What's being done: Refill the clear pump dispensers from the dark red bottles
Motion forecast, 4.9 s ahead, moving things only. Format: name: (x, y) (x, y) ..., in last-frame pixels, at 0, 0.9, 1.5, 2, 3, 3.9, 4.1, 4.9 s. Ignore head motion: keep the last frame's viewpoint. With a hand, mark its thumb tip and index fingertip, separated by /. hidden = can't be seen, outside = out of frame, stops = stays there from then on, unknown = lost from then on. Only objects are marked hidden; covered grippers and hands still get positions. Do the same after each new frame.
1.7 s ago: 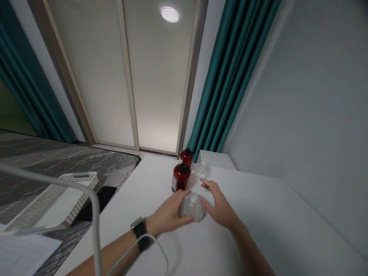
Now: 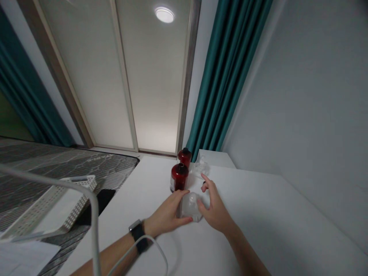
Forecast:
white pump head with tube: (193, 198) (193, 197) (198, 192) (204, 189) (204, 188) (218, 183) (218, 182) (219, 187)
right hand: (200, 200)/(201, 175) (195, 204)/(197, 177) (199, 194)/(197, 183) (206, 186)/(205, 177) (208, 182)/(206, 174) (223, 178)/(223, 176) (221, 179)/(222, 177) (221, 187)/(222, 184)

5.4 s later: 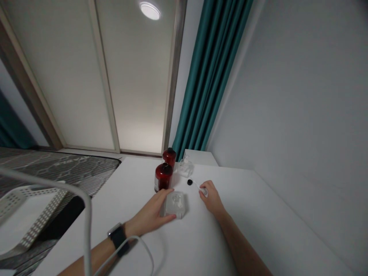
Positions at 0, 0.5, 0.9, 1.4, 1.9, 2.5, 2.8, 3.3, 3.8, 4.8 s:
clear square dispenser bottle: (175, 205) (175, 206) (175, 205) (175, 204) (175, 206) (174, 207) (177, 205) (185, 203) (190, 201) (189, 206)
dark red bottle: (163, 177) (163, 177) (163, 177) (163, 177) (163, 179) (163, 182) (155, 190) (162, 200) (161, 200) (166, 206)
left hand: (172, 216)/(174, 192) (173, 215)/(175, 192) (173, 216)/(175, 192) (165, 204)/(170, 189) (167, 180)/(159, 161) (169, 188)/(163, 169) (161, 199)/(155, 175) (170, 214)/(161, 184) (163, 212)/(163, 183) (165, 219)/(170, 189)
right hand: (202, 192)/(200, 190) (202, 193)/(199, 188) (204, 190)/(200, 181) (175, 217)/(176, 189) (175, 218)/(176, 191) (172, 220)/(176, 196) (175, 216)/(180, 195) (176, 213)/(189, 186) (187, 209)/(191, 183) (186, 219)/(179, 193)

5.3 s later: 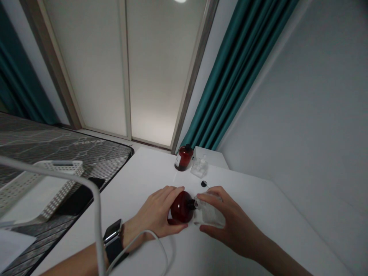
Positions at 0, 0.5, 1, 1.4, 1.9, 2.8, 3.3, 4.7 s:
clear square dispenser bottle: (210, 213) (210, 211) (209, 209) (209, 209) (209, 208) (208, 206) stops
left hand: (182, 222)/(189, 190) (182, 222)/(187, 189) (183, 221)/(186, 188) (182, 220)/(184, 188) stops
right hand: (204, 228)/(196, 198) (205, 226)/(196, 197) (205, 225)/(194, 196) (206, 224)/(194, 196) (205, 222)/(193, 195) (204, 220)/(192, 194) (205, 220)/(192, 193) (206, 218)/(193, 193)

